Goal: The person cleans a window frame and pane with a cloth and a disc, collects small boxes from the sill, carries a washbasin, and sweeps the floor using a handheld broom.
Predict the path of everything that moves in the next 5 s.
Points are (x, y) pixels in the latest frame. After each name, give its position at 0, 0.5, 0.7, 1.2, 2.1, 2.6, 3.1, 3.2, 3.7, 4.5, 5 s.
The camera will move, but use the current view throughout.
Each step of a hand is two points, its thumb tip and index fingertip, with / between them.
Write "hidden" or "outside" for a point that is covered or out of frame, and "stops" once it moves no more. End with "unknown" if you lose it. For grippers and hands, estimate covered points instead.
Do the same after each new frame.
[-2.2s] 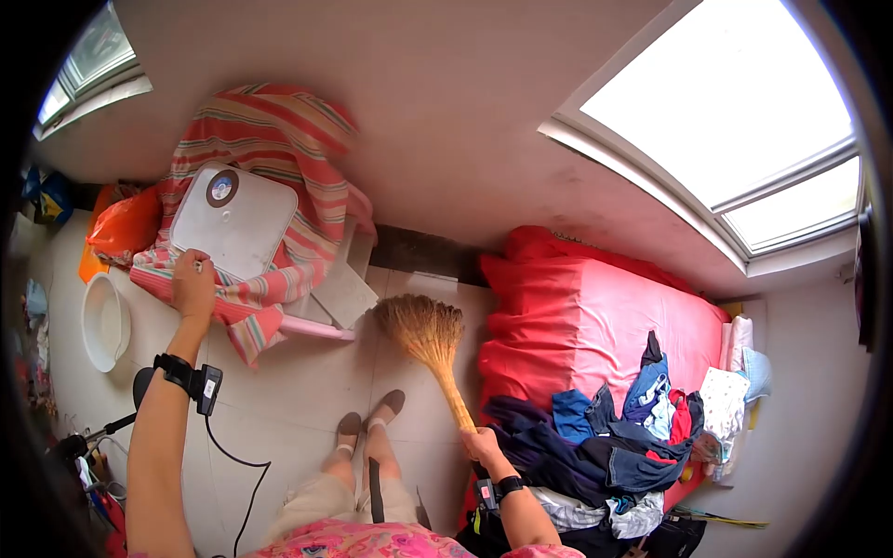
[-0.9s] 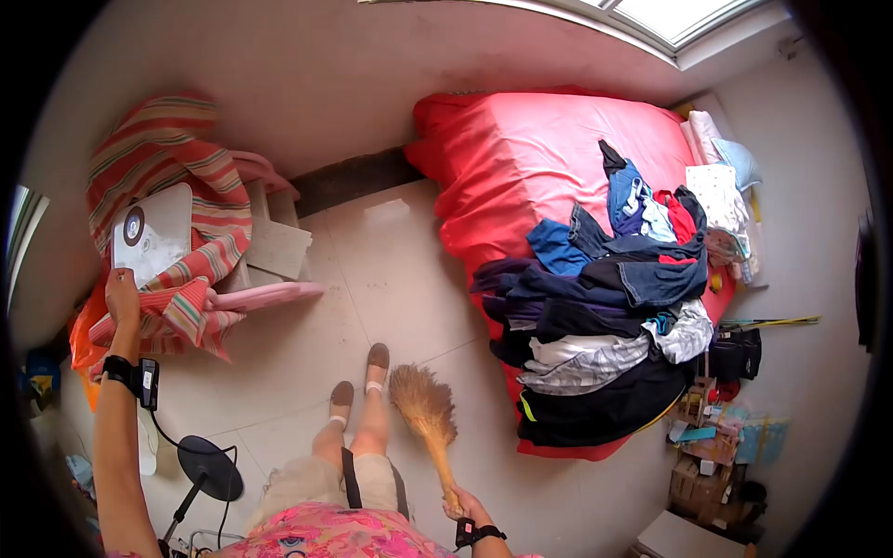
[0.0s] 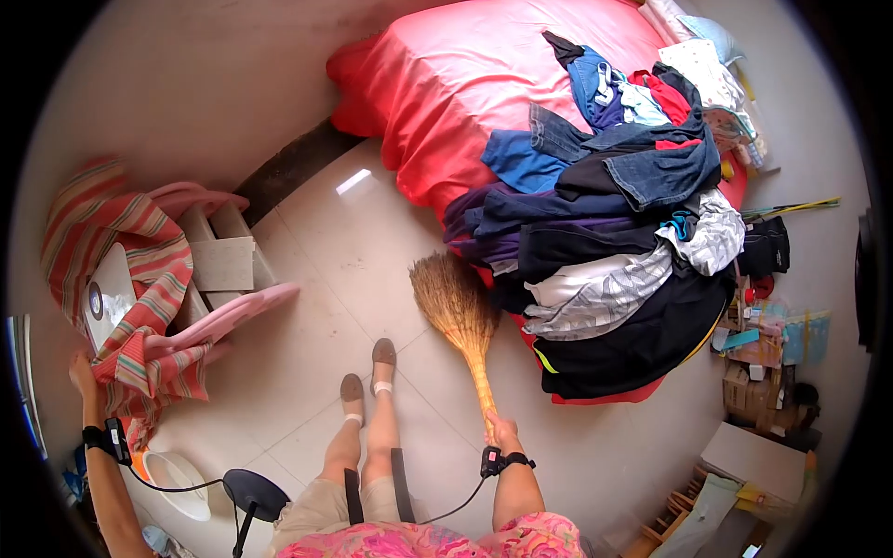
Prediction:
straw hand broom: (470, 339) (480, 472) (506, 464) (422, 367) (277, 163) (260, 181) (238, 155) (260, 180) (260, 144) (283, 159) (307, 274)
pink striped cloth: (137, 286) (136, 290) (135, 293) (128, 289) (63, 269) (74, 247) (69, 253) (69, 253) (70, 253) (74, 257) (73, 279)
left hand: (80, 351)/(81, 348) (81, 334)/(83, 338) (82, 332)/(85, 336) (86, 342)/(89, 342) (82, 355)/(82, 356) stops
right hand: (485, 410)/(487, 421) (487, 527)/(484, 534) (501, 523)/(489, 529) (440, 429)/(435, 438) (326, 252)/(330, 251) (302, 213)/(297, 212) (278, 174)/(287, 164) (309, 191)/(315, 181) (330, 155)/(326, 139) (370, 164)/(352, 140) (363, 323)/(366, 309)

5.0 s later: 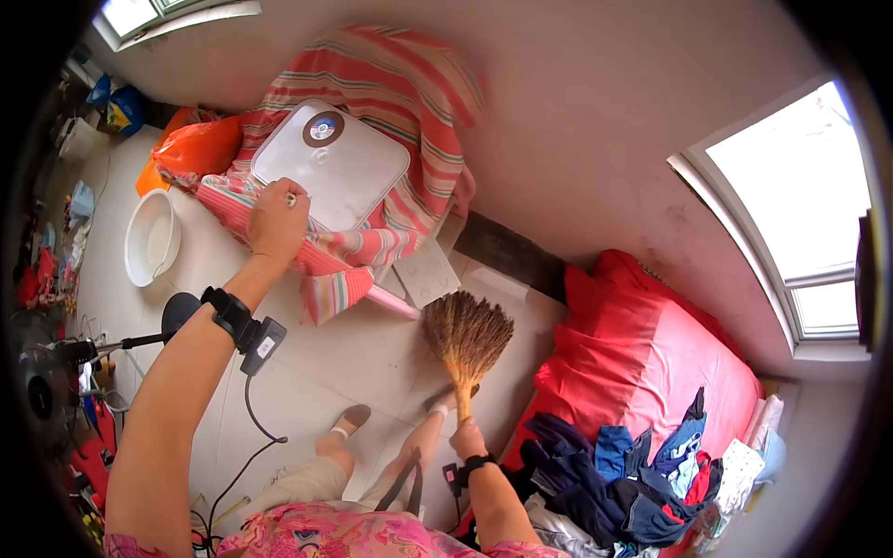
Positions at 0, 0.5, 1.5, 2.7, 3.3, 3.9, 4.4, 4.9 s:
straw hand broom: (466, 363) (434, 426) (457, 445) (503, 416) (550, 269) (548, 341) (441, 423) (291, 463)
pink striped cloth: (384, 146) (315, 184) (337, 205) (331, 129) (434, 119) (303, 199) outside outside
small white scrap: (292, 199) (302, 198) (304, 197) (300, 197) (283, 200) (264, 262) outside outside
left hand: (301, 196)/(298, 196) (307, 198)/(306, 197) (311, 195)/(309, 194) (302, 198)/(300, 197) (294, 196)/(289, 193) (264, 249)/(261, 243) outside outside
right hand: (460, 430)/(468, 424) (444, 530)/(462, 506) (418, 533)/(430, 519) (490, 513)/(496, 499) (553, 335)/(556, 332) (587, 406)/(587, 399) (448, 465)/(454, 463) (297, 463)/(305, 468)

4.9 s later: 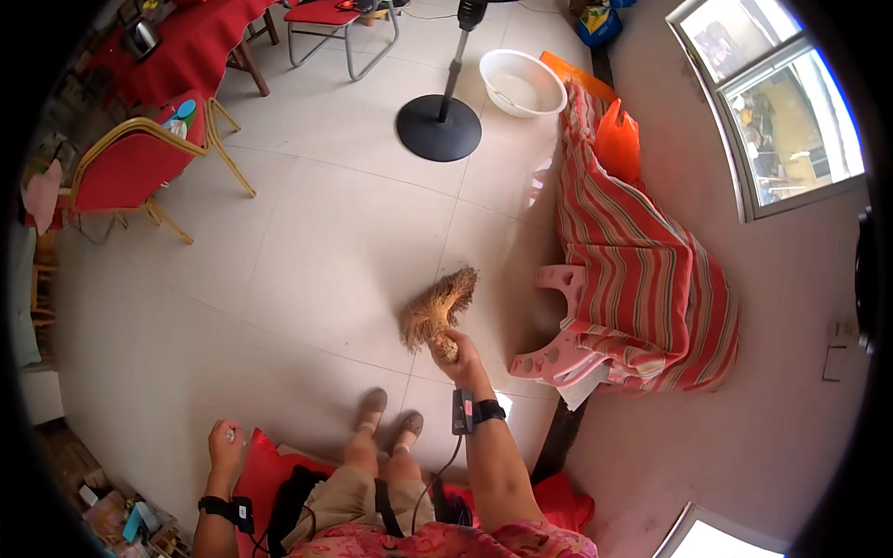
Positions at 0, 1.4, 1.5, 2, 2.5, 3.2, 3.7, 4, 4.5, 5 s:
straw hand broom: (438, 318) (437, 324) (468, 303) (417, 312) (271, 347) (140, 413) (139, 491) (159, 536) outside outside
small white scrap: (230, 434) hidden hidden hidden outside outside outside outside outside outside
left hand: (235, 431)/(235, 429) (335, 543)/(335, 542) (325, 542)/(324, 541) (279, 539)/(279, 535) outside outside outside outside outside outside
right hand: (446, 329)/(435, 334) (510, 351)/(522, 338) (528, 330)/(541, 323) (500, 344)/(517, 340) (318, 344)/(341, 339) (133, 385)/(133, 372) (123, 468)/(118, 458) (138, 515)/(130, 503) outside outside

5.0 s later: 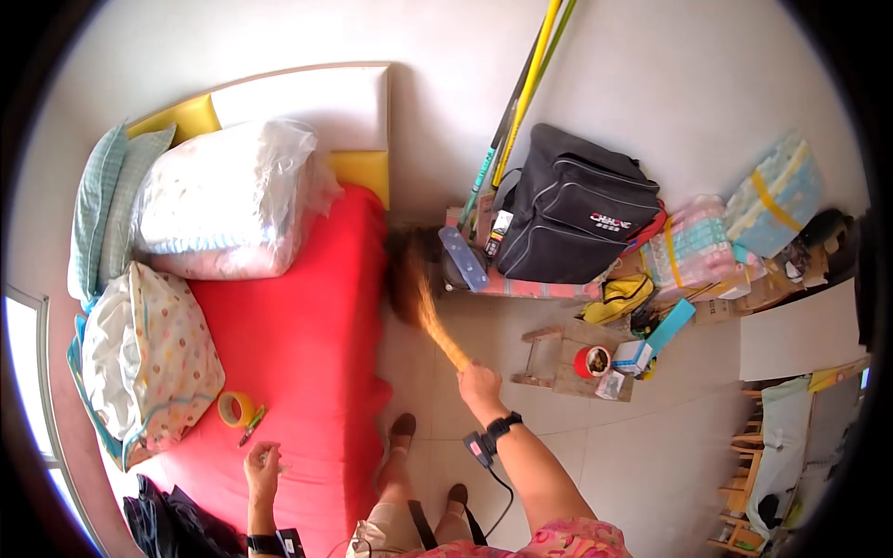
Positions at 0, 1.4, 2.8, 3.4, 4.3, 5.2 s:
straw hand broom: (426, 310) (484, 363) (507, 545) (554, 524) (562, 554) (561, 521)
small white scrap: (280, 467) (297, 411) (447, 481) (529, 473) (598, 427) hidden
left hand: (274, 450)/(277, 448) (298, 393)/(300, 393) (462, 463)/(457, 462) (546, 457)/(542, 454) (608, 419)/(603, 415) (632, 449)/(628, 447)
right hand: (457, 373)/(471, 371) (490, 426)/(491, 442) outside outside outside outside

